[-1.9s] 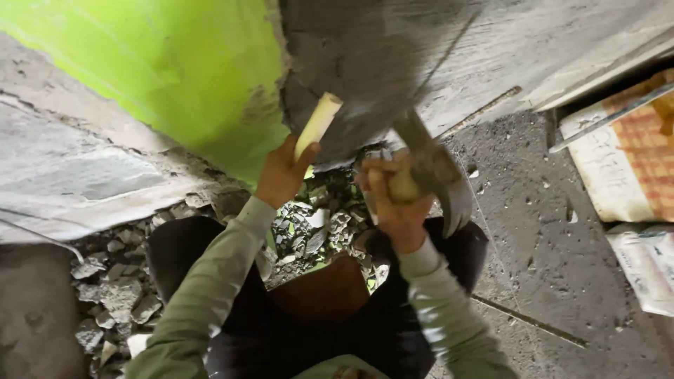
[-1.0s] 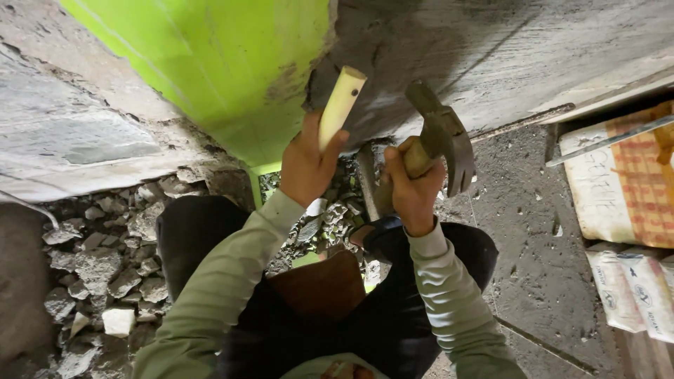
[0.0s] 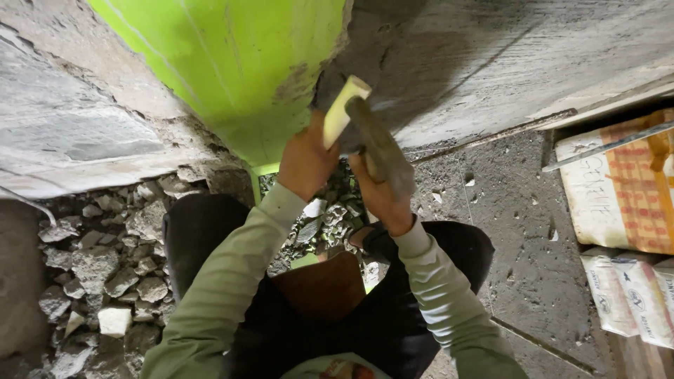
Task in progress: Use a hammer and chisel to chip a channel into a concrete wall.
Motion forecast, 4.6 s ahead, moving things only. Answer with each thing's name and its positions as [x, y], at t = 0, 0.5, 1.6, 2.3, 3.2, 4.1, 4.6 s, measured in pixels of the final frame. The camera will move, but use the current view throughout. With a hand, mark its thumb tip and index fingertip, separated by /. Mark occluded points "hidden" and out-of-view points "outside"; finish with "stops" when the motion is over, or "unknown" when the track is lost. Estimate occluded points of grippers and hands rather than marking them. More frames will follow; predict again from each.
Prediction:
cream plastic pipe with a nail through it: [335, 123] [329, 120] [332, 117] [322, 117] [310, 120] stops
claw hammer with wooden handle: [379, 160] [387, 163] [364, 164] [381, 177] [357, 165] [341, 164] [353, 180]
left hand: [336, 141]/[325, 128] [331, 135]/[320, 123] [337, 142]/[321, 122] [328, 132]/[313, 117] [322, 130]/[306, 122] [322, 126]/[310, 116] [315, 128]/[304, 112]
right hand: [350, 143]/[354, 115] [354, 137]/[362, 140] [337, 158]/[339, 114] [355, 163]/[354, 166] [338, 160]/[344, 130] [329, 174]/[338, 150] [341, 185]/[352, 160]

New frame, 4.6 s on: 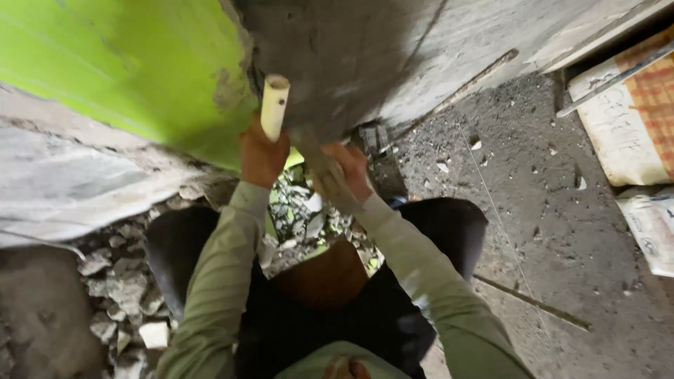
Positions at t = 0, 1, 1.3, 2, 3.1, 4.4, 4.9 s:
cream plastic pipe with a nail through it: [272, 120] [271, 117] [281, 132] [293, 114] [287, 115] [281, 123] [274, 125]
claw hammer with wooden handle: [329, 174] [370, 112] [373, 115] [340, 151] [340, 150] [337, 177] [317, 163]
left hand: [282, 130]/[268, 117] [298, 131]/[291, 146] [301, 139]/[281, 144] [307, 126]/[302, 131] [302, 124]/[296, 140] [295, 131]/[286, 137] [287, 134]/[284, 147]
right hand: [317, 181]/[324, 154] [351, 109]/[363, 139] [358, 114]/[364, 138] [319, 146]/[311, 118] [315, 143]/[316, 135] [321, 160]/[330, 165] [311, 155]/[309, 152]

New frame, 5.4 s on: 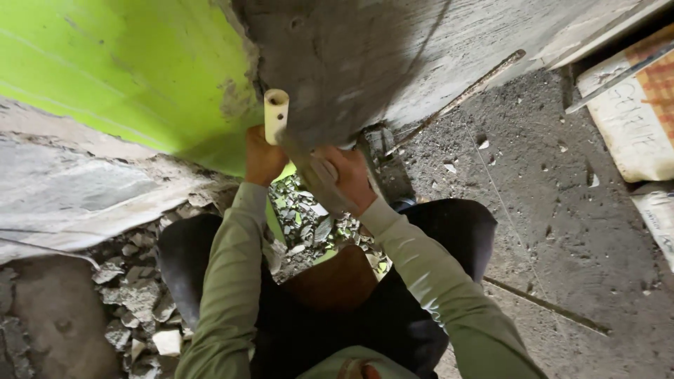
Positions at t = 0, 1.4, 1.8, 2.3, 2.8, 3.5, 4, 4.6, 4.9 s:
cream plastic pipe with a nail through it: [275, 126] [286, 119] [282, 121] [282, 113] [295, 119] [299, 118] [296, 114] [296, 117] [287, 119]
claw hammer with wooden handle: [319, 175] [327, 176] [327, 173] [327, 146] [345, 144] [355, 148] [331, 153] [366, 165] [342, 158]
left hand: [296, 138]/[287, 148] [295, 129]/[285, 147] [299, 127]/[287, 145] [296, 128]/[293, 142] [312, 124]/[310, 136] [312, 127]/[302, 138] [318, 126]/[308, 128] [309, 127]/[303, 140] [303, 131]/[302, 144]
right hand: [311, 166]/[309, 162] [316, 163]/[315, 163] [313, 167]/[315, 163] [307, 148]/[316, 152] [325, 148]/[332, 164] [320, 146]/[328, 135] [313, 153]/[320, 167] [326, 148]/[342, 137] [320, 150]/[312, 123]

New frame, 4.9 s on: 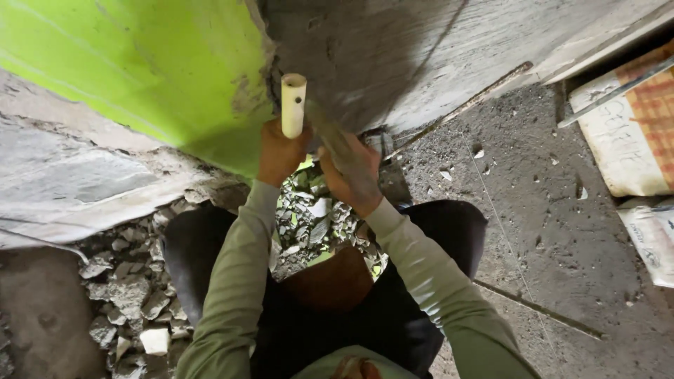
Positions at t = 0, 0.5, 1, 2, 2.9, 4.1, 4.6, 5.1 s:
cream plastic pipe with a nail through it: [293, 117] [299, 119] [311, 124] [297, 120] [290, 114] [291, 112] [291, 116] [295, 116]
claw hammer with wooden handle: [345, 158] [354, 151] [373, 152] [352, 164] [294, 178] [292, 162] [289, 163] [292, 186]
left hand: [308, 129]/[306, 142] [316, 124]/[303, 119] [316, 135]/[303, 136] [307, 129]/[303, 136] [310, 128]/[297, 110] [304, 127]/[290, 110] [266, 130]/[277, 110] [313, 123]/[294, 125]
right hand: [324, 149]/[318, 122] [333, 143]/[334, 131] [337, 146]/[352, 155] [322, 155]/[335, 155] [292, 195]/[299, 165] [292, 193]/[301, 161] [284, 191]/[304, 160] [290, 206]/[300, 171]

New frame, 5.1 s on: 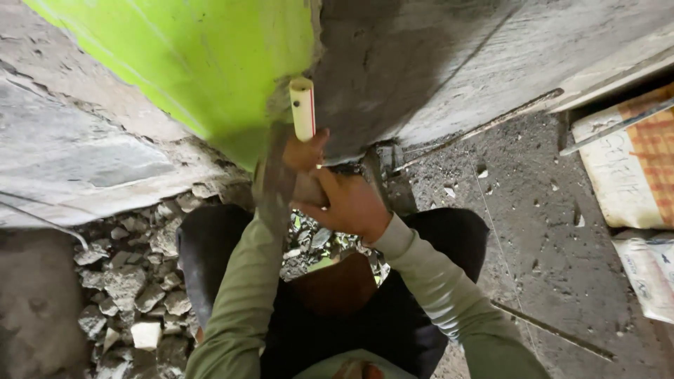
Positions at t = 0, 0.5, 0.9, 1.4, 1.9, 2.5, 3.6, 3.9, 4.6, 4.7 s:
cream plastic pipe with a nail through it: [304, 120] [304, 116] [306, 114] [307, 112] [305, 111] [302, 113] [322, 110] [326, 115] [318, 121] [314, 116]
claw hammer with wooden handle: [302, 188] [304, 208] [309, 209] [309, 212] [307, 173] [309, 196] [461, 125] [454, 126] [444, 128] [438, 128]
left hand: [322, 129]/[302, 128] [318, 121]/[312, 131] [331, 125]/[323, 138] [318, 123]/[319, 136] [323, 127]/[316, 130] [326, 124]/[315, 130] [328, 115]/[324, 120] [330, 126]/[319, 136] [331, 132]/[316, 114] [333, 127]/[319, 118]
right hand: [299, 208]/[311, 174] [305, 216]/[311, 184] [316, 221]/[319, 187] [310, 220]/[320, 193] [304, 205]/[316, 167] [300, 220]/[312, 189] [470, 89]/[454, 113] [461, 89]/[448, 113] [445, 94]/[437, 118] [439, 96]/[432, 119]

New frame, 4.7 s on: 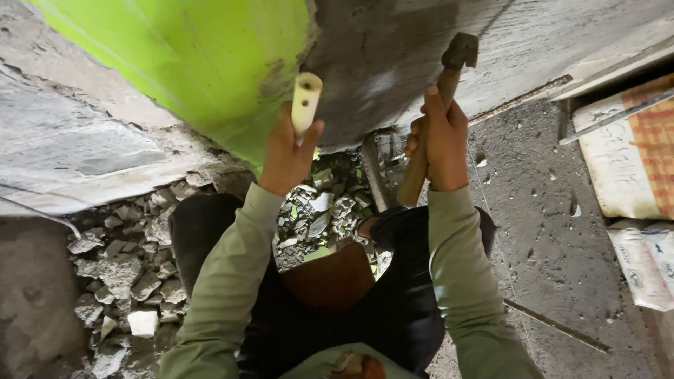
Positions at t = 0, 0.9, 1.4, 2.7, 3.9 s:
claw hammer with wooden handle: [434, 122] [426, 123] [419, 127] [308, 182] [306, 164]
left hand: [324, 121]/[309, 111] [322, 113]/[317, 125] [323, 112]/[320, 123] [293, 138]/[295, 111] [309, 98]/[287, 104]
right hand: [435, 88]/[428, 112] [427, 91]/[419, 114] [417, 97]/[410, 118] [318, 202]/[318, 174] [307, 191]/[319, 167]

